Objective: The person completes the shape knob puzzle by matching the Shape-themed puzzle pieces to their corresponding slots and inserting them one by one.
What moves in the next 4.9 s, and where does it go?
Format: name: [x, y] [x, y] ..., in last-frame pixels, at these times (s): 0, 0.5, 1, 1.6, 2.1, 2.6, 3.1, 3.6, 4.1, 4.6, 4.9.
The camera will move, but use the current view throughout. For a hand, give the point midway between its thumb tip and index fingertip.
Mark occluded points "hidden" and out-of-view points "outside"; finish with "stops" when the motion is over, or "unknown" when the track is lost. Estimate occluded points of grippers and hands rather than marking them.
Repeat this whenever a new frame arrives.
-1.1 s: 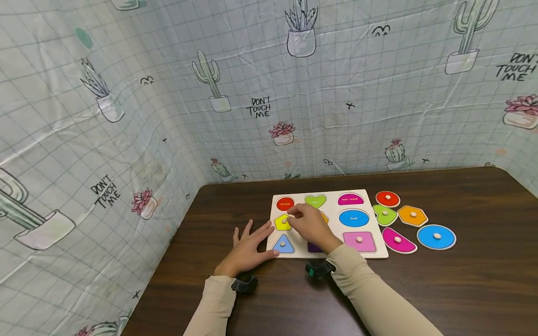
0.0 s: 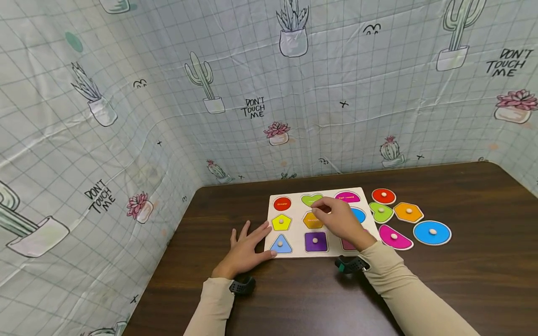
right hand: [313, 209] [337, 203] [351, 201] [377, 194] [392, 194] [401, 196] [405, 202] [405, 208] [406, 209] [406, 207] [406, 205]

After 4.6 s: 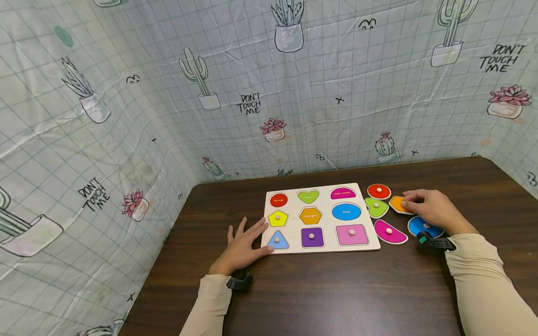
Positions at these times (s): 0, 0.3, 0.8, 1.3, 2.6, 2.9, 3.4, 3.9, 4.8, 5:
orange hexagon puzzle piece: [402, 205] [401, 204] [401, 199] [400, 199] [389, 195] [386, 195] [390, 187] [378, 189] [355, 192] [344, 195]
right hand: [400, 202] [400, 200] [400, 196] [401, 195] [390, 191] [387, 190] [391, 182] [381, 184] [357, 189] [346, 192]

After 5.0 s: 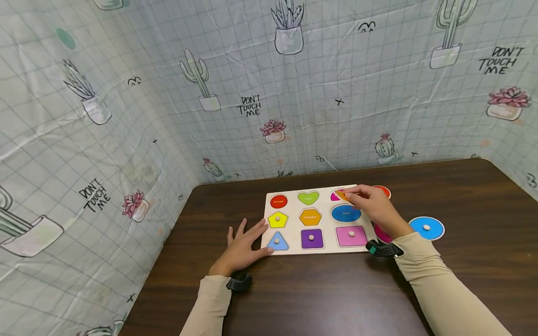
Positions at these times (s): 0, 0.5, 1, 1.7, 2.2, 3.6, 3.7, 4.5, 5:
orange hexagon puzzle piece: [344, 196] [334, 195] [322, 199] [312, 207] [311, 213] stops
right hand: [346, 193] [335, 193] [325, 196] [314, 205] [313, 209] [310, 215] stops

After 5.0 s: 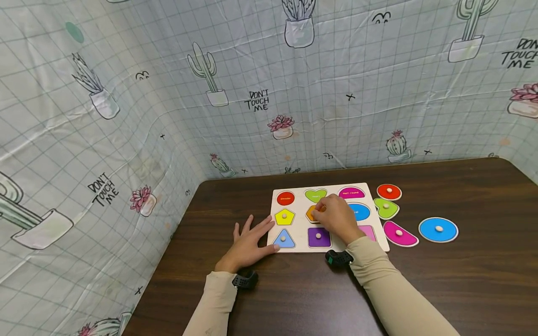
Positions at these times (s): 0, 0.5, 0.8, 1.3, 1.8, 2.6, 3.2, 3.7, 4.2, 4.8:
right hand: [316, 213] [318, 214] [317, 213] [317, 212] [327, 204] [368, 205] [392, 207] [420, 206] [426, 209] [432, 218]

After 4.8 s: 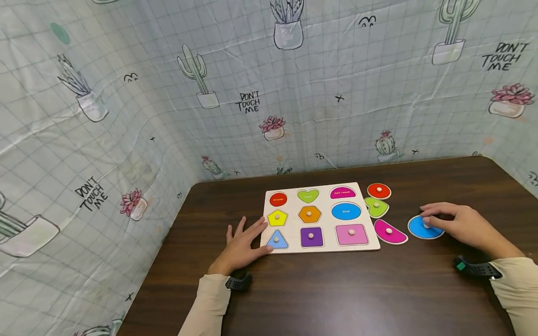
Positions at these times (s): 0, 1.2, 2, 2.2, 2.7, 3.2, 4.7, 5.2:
blue oval puzzle piece: [426, 227] [430, 229] [432, 229] [432, 228] [433, 227] [434, 229] [412, 211] [397, 208]
right hand: [420, 216] [422, 225] [424, 224] [424, 222] [424, 221] [423, 220] [405, 200] [394, 198]

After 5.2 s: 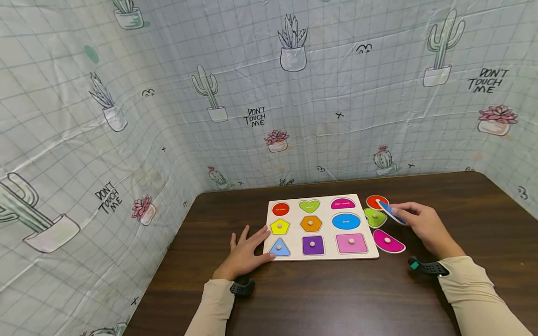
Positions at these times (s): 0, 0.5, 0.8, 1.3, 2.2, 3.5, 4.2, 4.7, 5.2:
blue oval puzzle piece: [392, 212] [386, 213] [382, 213] [374, 212] [360, 211] [346, 215] [345, 219] stops
right hand: [391, 207] [384, 208] [380, 208] [374, 207] [360, 206] [344, 212] [343, 215] stops

